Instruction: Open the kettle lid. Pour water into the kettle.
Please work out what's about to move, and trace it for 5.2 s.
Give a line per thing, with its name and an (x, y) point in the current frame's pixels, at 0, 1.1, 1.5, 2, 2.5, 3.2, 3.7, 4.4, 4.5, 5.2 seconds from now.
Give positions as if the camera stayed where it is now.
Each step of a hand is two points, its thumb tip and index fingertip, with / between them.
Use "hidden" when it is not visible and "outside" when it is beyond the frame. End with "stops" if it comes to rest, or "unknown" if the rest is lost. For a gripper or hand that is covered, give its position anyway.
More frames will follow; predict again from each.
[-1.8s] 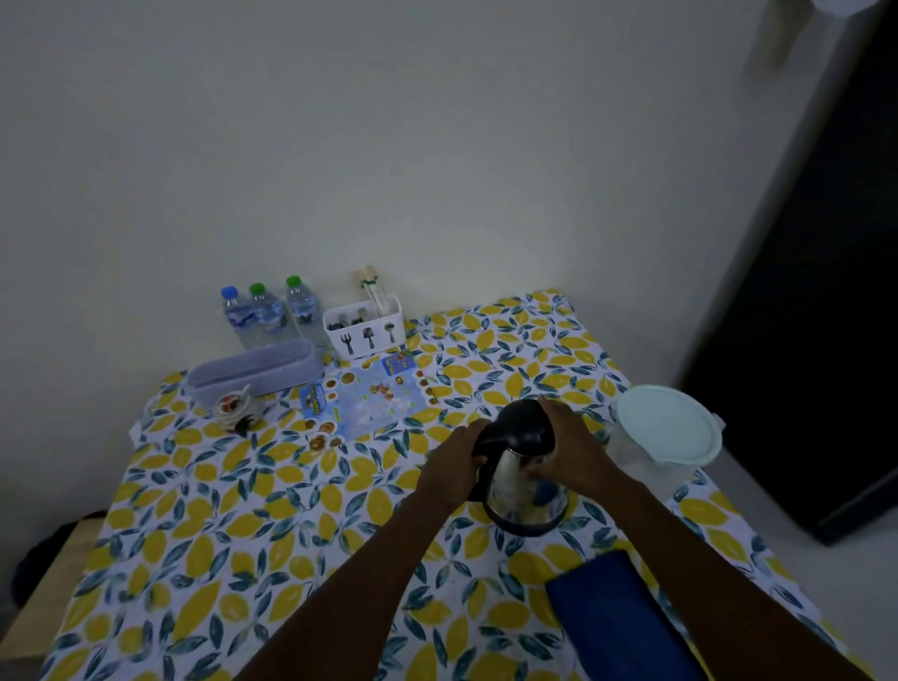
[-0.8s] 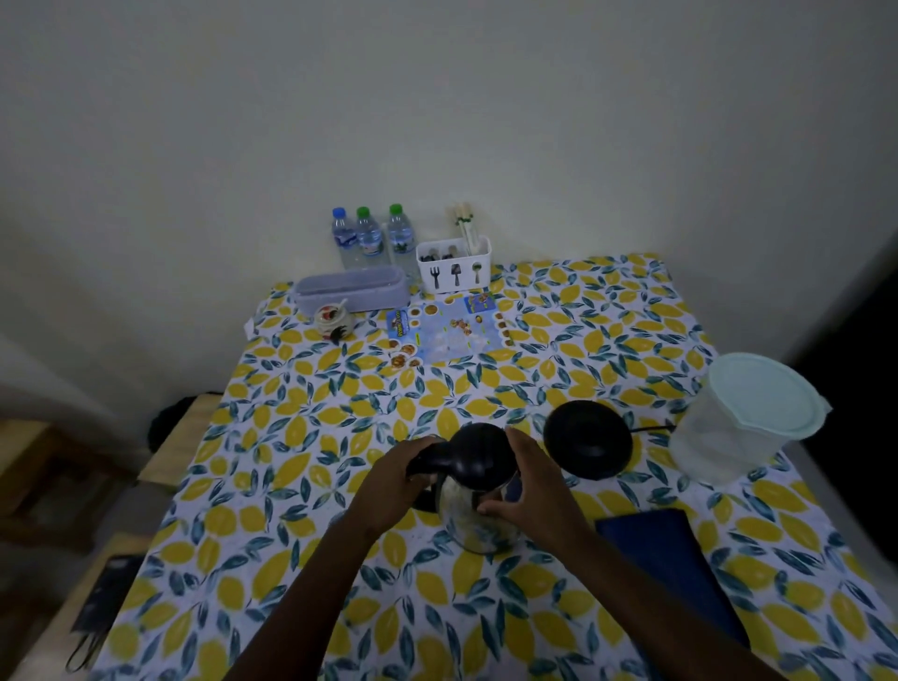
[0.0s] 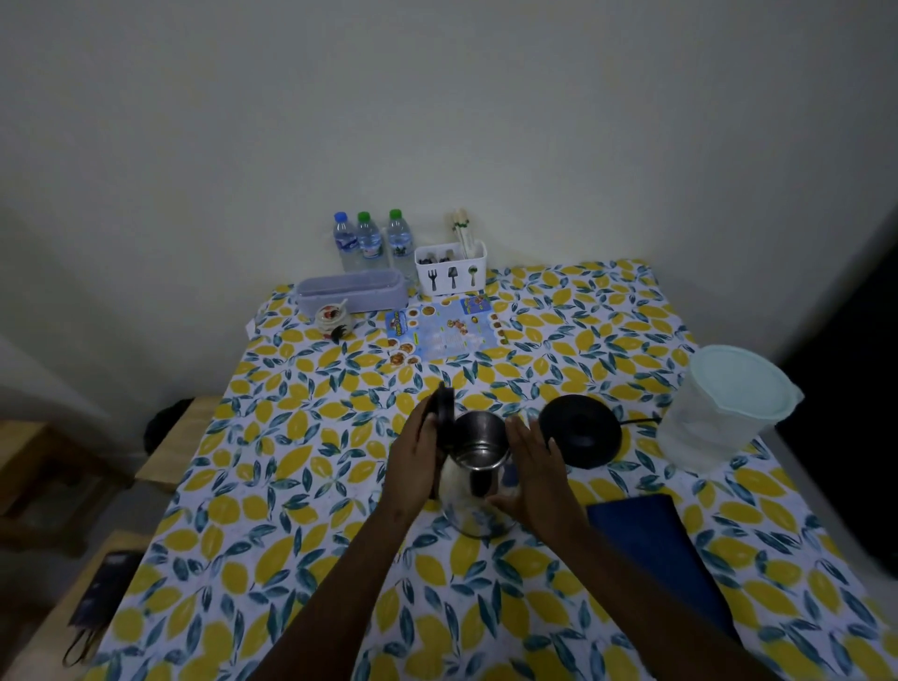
clear plastic pitcher with mint lid: (724, 407) (724, 407) (724, 407) (724, 395) (727, 402) (645, 435) (586, 424) (567, 413) (568, 412) (574, 420)
left hand: (428, 418)/(431, 397) (616, 454)/(613, 413) (741, 421)/(730, 382) (754, 435)/(755, 371) (753, 445)/(770, 379) (674, 474)/(679, 397) (609, 461)/(591, 378) (581, 439)/(541, 368) (582, 439)/(541, 370) (586, 449)/(542, 381)
right hand: (482, 500)/(505, 427) (672, 484)/(699, 443) (805, 427)/(819, 402) (775, 379)/(758, 396) (770, 388)/(787, 415) (688, 405)/(711, 433) (611, 361)/(637, 384) (568, 349)/(601, 363) (567, 347)/(602, 359) (565, 352)/(602, 369)

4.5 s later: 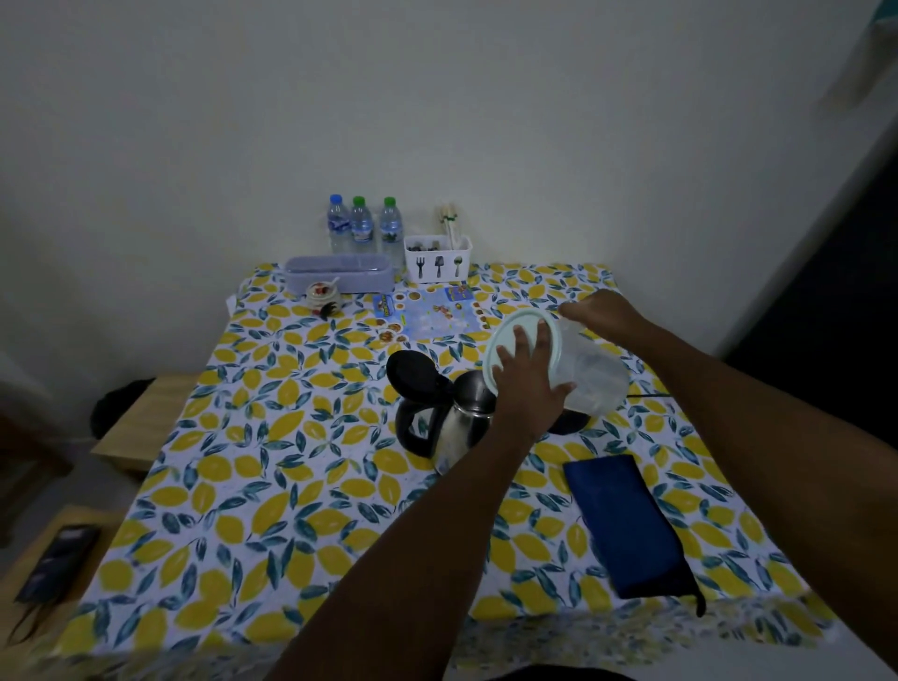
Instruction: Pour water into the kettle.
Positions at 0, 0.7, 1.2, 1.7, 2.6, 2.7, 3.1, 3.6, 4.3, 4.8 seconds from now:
clear plastic pitcher with mint lid: (561, 365) (566, 372) (568, 373) (564, 371) (583, 379) (595, 383) (663, 392) (686, 374) (691, 384) (691, 384)
left hand: (573, 386)/(541, 328) (578, 393)/(542, 337) (579, 394)/(543, 337) (574, 392)/(538, 333) (604, 402)/(606, 341) (618, 406)/(623, 348) (683, 418)/(697, 369) (710, 403)/(711, 354) (679, 400)/(678, 367) (530, 413)/(532, 392)
right hand: (562, 312)/(591, 320) (560, 315)/(590, 330) (560, 316)/(589, 329) (558, 314)/(588, 325) (617, 338)/(630, 361) (635, 347)/(644, 369) (710, 373)/(709, 386) (730, 362)/(726, 370) (733, 402)/(751, 382) (529, 465)/(556, 405)

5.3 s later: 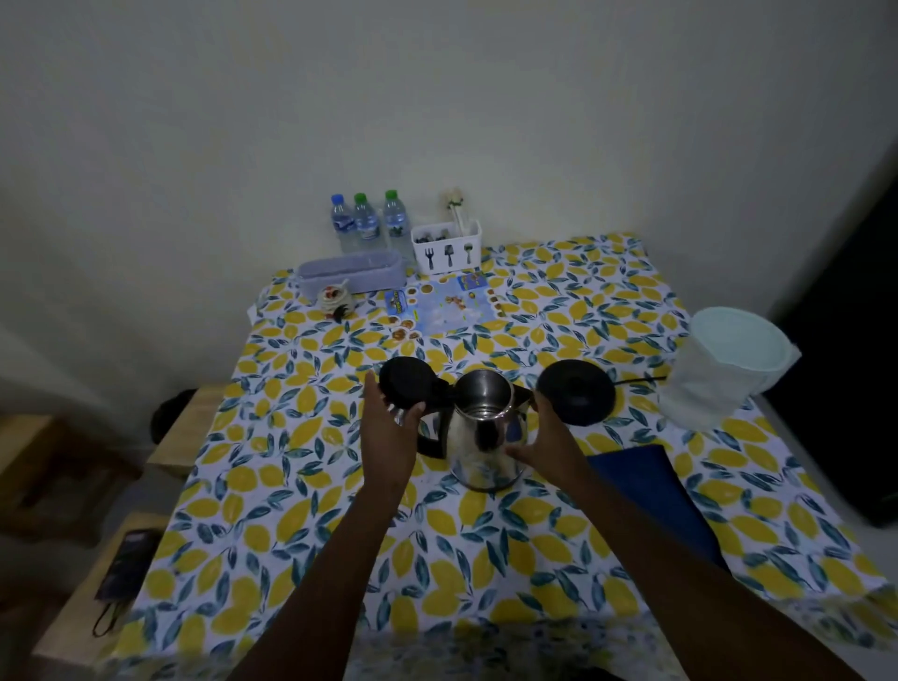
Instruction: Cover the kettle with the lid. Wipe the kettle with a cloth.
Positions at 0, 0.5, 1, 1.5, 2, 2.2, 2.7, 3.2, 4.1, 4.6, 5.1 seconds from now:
dark blue cloth: (657, 503) (657, 503) (657, 503) (656, 513) (649, 509) (628, 483) (491, 386) (479, 394) (486, 404) (546, 414) (483, 444)
left hand: (424, 400)/(382, 368) (495, 414)/(497, 389) (532, 444)/(543, 418) (583, 511)/(588, 485) (583, 466)/(582, 449) (567, 439)/(571, 423) (449, 405)/(440, 390) (444, 410)/(433, 396) (442, 410)/(439, 397) (458, 408)/(454, 384) (456, 405)/(455, 381)
right hand: (500, 447)/(524, 394) (501, 449)/(523, 394) (542, 483)/(559, 428) (612, 508)/(620, 472) (633, 487)/(629, 473) (616, 454)/(612, 433) (483, 375)/(484, 354) (454, 411)/(459, 380) (449, 366)/(465, 383) (523, 388)/(517, 394) (464, 439)/(518, 420)

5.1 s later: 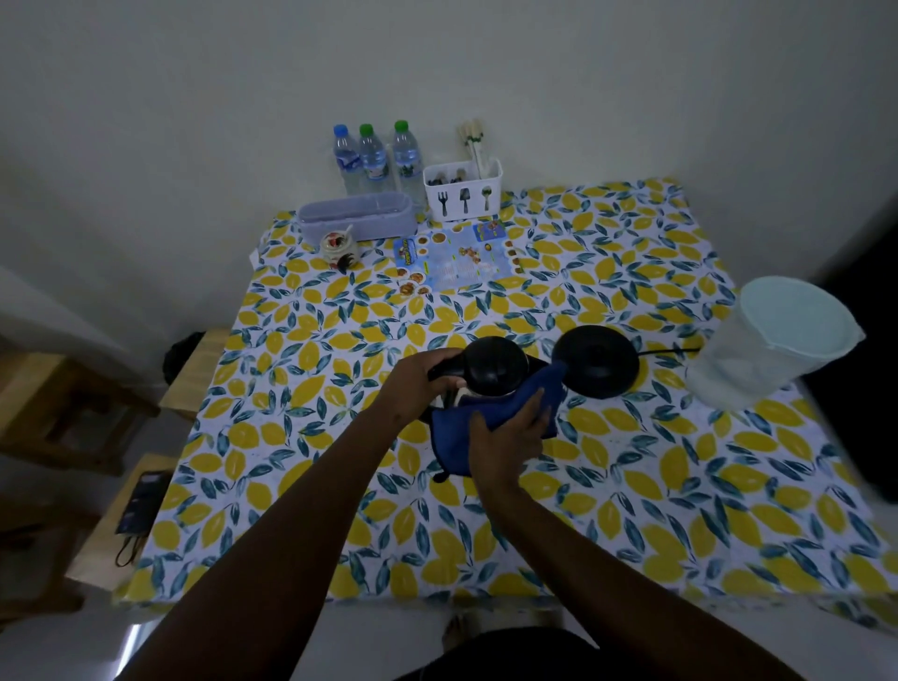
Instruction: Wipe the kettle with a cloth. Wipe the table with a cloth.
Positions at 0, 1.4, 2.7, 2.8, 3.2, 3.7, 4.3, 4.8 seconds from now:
steel electric kettle with black lid and handle: (491, 393) (495, 349) stops
dark blue cloth: (491, 421) (556, 422) (461, 448) (482, 476) (577, 437) (551, 483) (618, 503) (672, 482)
left hand: (464, 379)/(464, 351) (448, 384)/(412, 346) (425, 524)/(402, 446) (424, 523)/(402, 447) (481, 528)/(455, 451) (481, 527)/(455, 453) (502, 522)/(480, 468) (575, 511)/(559, 455)
right hand: (471, 415)/(531, 397) (529, 431)/(543, 404) (455, 468)/(449, 435) (472, 496)/(459, 465) (561, 435)/(563, 408) (542, 496)/(533, 459) (608, 526)/(603, 485) (626, 493)/(638, 455)

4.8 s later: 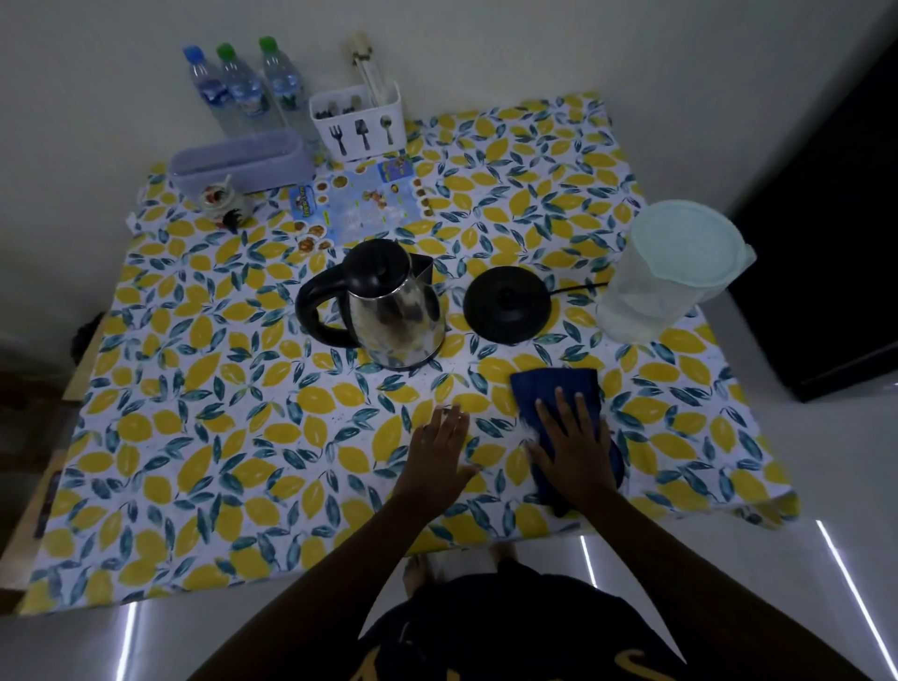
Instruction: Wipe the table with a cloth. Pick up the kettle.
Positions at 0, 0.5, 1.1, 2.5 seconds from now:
steel electric kettle with black lid and handle: (390, 305) (390, 305) (381, 310) (504, 272)
left hand: (479, 465)/(464, 411) (425, 405)/(418, 372) (320, 315)/(314, 271) (456, 249)/(452, 216)
right hand: (529, 441)/(543, 401) (467, 382)/(474, 348) (357, 313)/(372, 245) (491, 266)/(515, 200)

